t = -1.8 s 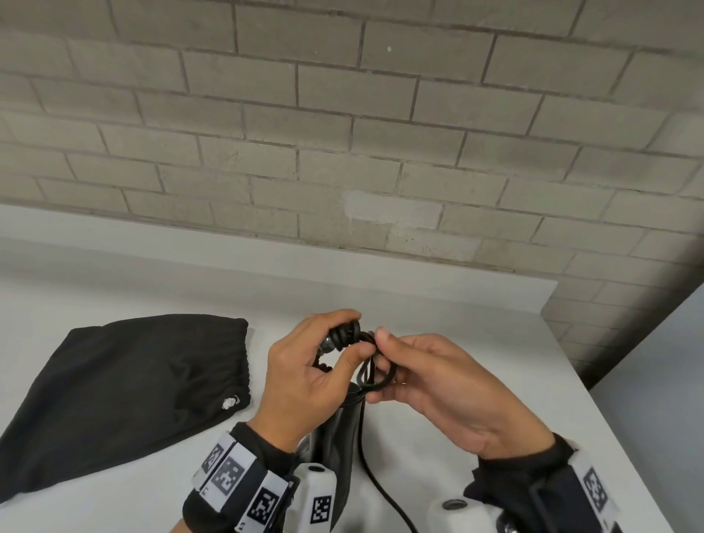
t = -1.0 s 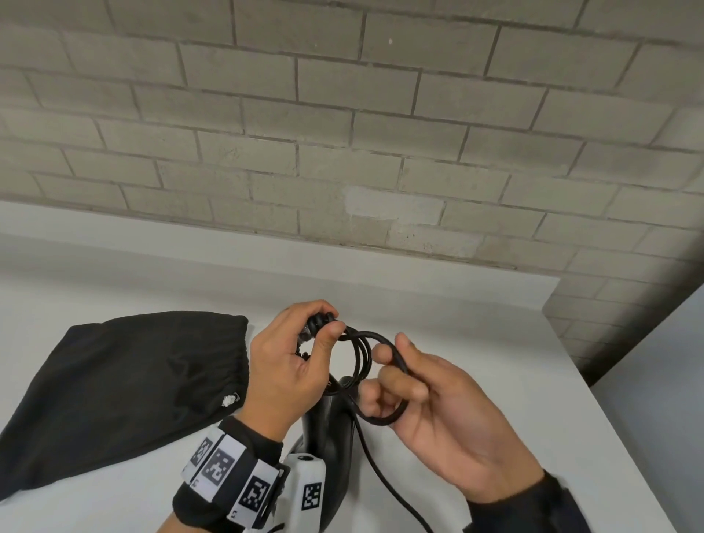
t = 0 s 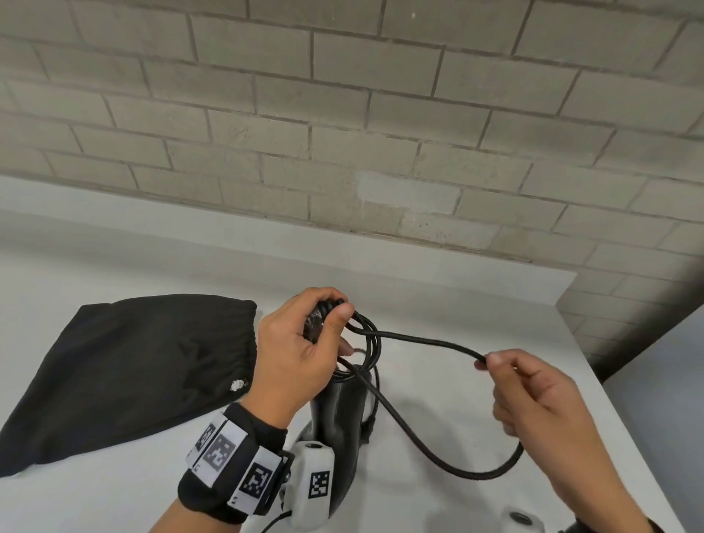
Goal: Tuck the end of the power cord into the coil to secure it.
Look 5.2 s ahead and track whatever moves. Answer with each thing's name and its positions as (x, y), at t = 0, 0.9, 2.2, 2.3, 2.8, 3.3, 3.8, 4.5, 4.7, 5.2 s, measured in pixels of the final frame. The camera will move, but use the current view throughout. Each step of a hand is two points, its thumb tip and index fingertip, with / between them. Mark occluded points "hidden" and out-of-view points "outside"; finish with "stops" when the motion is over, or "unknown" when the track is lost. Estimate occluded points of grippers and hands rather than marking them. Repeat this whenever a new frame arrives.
black hair dryer with coiled power cord: (341, 398) (333, 399) (342, 401) (345, 401) (348, 403) (361, 410) (358, 411) (354, 398) stops
left hand: (345, 302)/(345, 303) (322, 293)/(322, 293) (343, 303)/(340, 300) (349, 306)/(346, 301) (356, 309)/(355, 306) (384, 342)/(372, 327) (370, 326)/(371, 314) (378, 317)/(381, 325) (379, 310)/(383, 317) (368, 303)/(371, 312)
right hand: (490, 353)/(479, 367) (479, 522)/outside (427, 447)/(441, 471) (423, 424)/(436, 436) (404, 338)/(402, 333) (391, 299)/(387, 307) (364, 381)/(368, 354) (365, 366)/(373, 366) (367, 366)/(390, 337) (373, 357)/(374, 341)

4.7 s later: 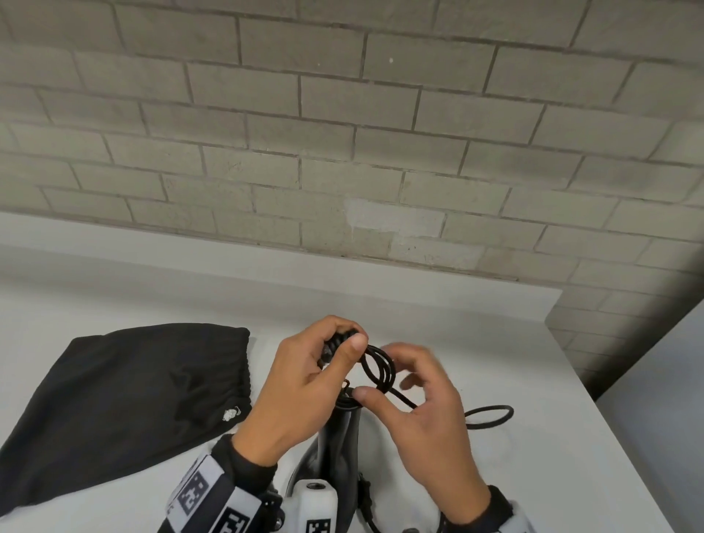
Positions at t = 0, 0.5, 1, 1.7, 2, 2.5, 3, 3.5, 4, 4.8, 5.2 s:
left hand: (364, 336)/(369, 342) (354, 329)/(358, 338) (370, 337)/(364, 313) (354, 334)/(352, 323) (370, 339)/(365, 332) (362, 334)/(360, 328) (357, 331)/(358, 331) (356, 332)/(357, 331) (331, 323)/(333, 322) (344, 331)/(344, 326) (349, 330)/(348, 326)
right hand: (355, 391)/(376, 361) (361, 381)/(362, 365) (383, 358)/(377, 386) (379, 386)/(375, 389) (429, 360)/(412, 394) (374, 411)/(367, 399) (485, 385)/(487, 366) (365, 420)/(350, 409) outside (389, 507)/(378, 504) (430, 486)/(423, 507)

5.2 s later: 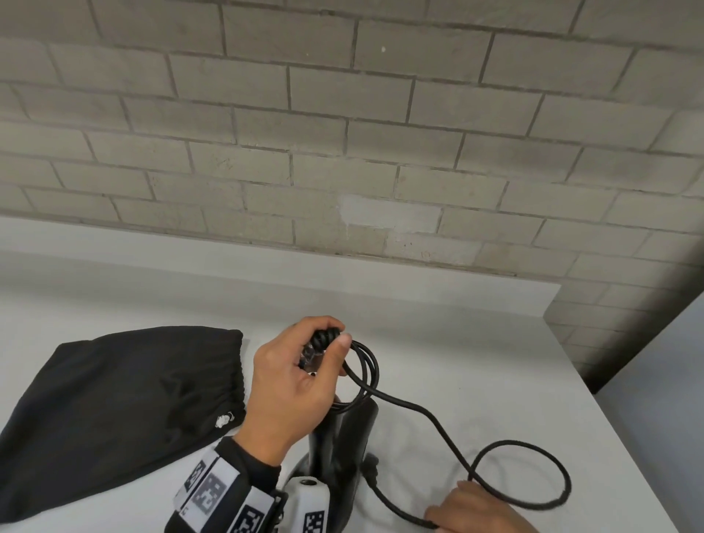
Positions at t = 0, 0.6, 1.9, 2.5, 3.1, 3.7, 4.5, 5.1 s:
black hair dryer with coiled power cord: (343, 423) (348, 428) (351, 443) (349, 435) (359, 430) (348, 432) stops
left hand: (342, 334)/(342, 330) (351, 338)/(348, 332) (365, 356)/(364, 346) (363, 342)/(361, 338) (362, 347)/(364, 321) (357, 339)/(358, 329) (357, 338)/(358, 330) (360, 340)/(363, 338)
right hand: (430, 493)/(423, 514) (369, 436)/(375, 400) (361, 410)/(361, 392) (361, 397)/(383, 382) (377, 379)/(385, 358) (363, 419)/(357, 402) (369, 434)/(368, 419) (495, 393)/(486, 400)

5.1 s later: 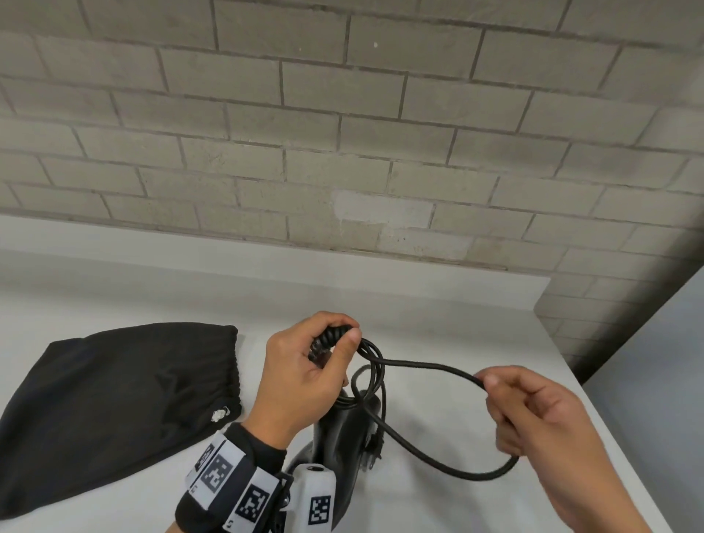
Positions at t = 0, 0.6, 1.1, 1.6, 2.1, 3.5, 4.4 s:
black hair dryer with coiled power cord: (345, 418) (332, 419) (342, 419) (334, 423) (336, 416) (357, 435) (346, 417)
left hand: (354, 332)/(358, 329) (346, 327)/(347, 323) (349, 332)/(351, 328) (354, 333)/(353, 327) (338, 328)/(340, 323) (377, 365)/(370, 354) (360, 339)/(373, 323)
right hand: (486, 381)/(477, 388) (343, 420)/(339, 430) outside (339, 439)/(334, 450) (427, 483)/(439, 495) (387, 334)/(380, 332) (367, 378)/(359, 376)

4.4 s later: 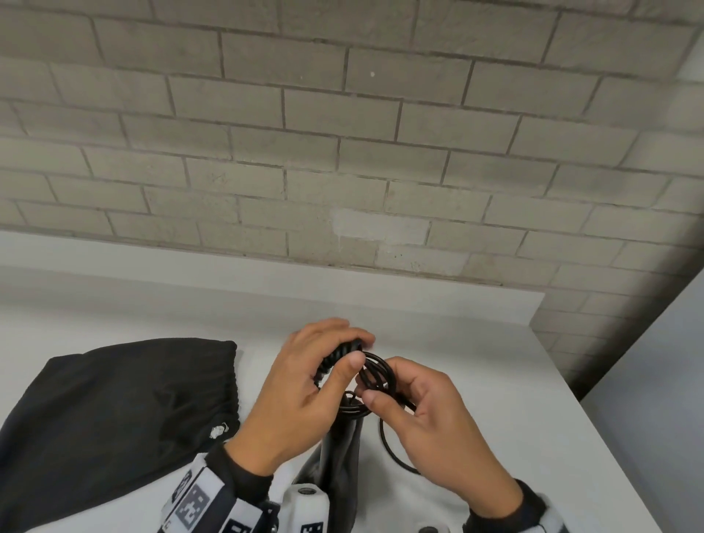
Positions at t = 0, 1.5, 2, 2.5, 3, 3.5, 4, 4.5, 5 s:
black hair dryer with coiled power cord: (345, 431) (355, 420) (355, 412) (355, 410) (354, 415) (347, 416) (345, 415) (334, 416) (339, 416)
left hand: (359, 353)/(371, 337) (364, 346)/(358, 319) (355, 339)/(350, 322) (355, 336)/(349, 326) (357, 336)/(350, 324) (357, 339)/(353, 327) (353, 333)/(348, 324) (338, 328)/(337, 321) (350, 333)/(346, 323)
right hand: (365, 392)/(357, 390) (391, 360)/(385, 359) (366, 396)/(367, 375) (392, 395)/(379, 389) (389, 400)/(391, 397) (487, 418)/(421, 405) (394, 445)/(430, 423) (374, 502)/(373, 511) (346, 439)/(348, 427)

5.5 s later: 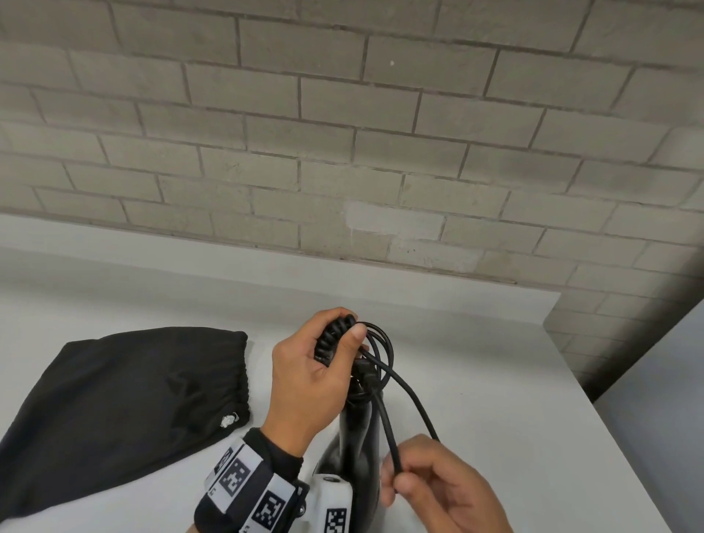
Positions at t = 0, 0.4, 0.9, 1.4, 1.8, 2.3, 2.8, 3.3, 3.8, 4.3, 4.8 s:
black hair dryer with coiled power cord: (357, 411) (346, 408) (360, 414) (361, 422) (376, 441) (374, 432) (370, 431) (371, 417) (366, 409) (371, 417) (366, 409)
left hand: (357, 327)/(357, 319) (348, 324)/(343, 317) (367, 326)/(360, 321) (362, 336)/(366, 333) (402, 372)/(394, 352) (381, 356)/(379, 350) (381, 345)/(387, 346) (388, 334)/(391, 327) (365, 321)/(378, 333) (376, 332)/(372, 319) (374, 330)/(371, 317)
right hand: (396, 463)/(388, 473) (475, 489)/(472, 517) (410, 451)/(423, 433) (415, 384)/(410, 375) (413, 324)/(408, 320) (404, 353)/(383, 351) (382, 389)/(383, 391) (383, 369)/(390, 353) (375, 370)/(382, 352) (386, 371)/(401, 344) (378, 393)/(388, 362)

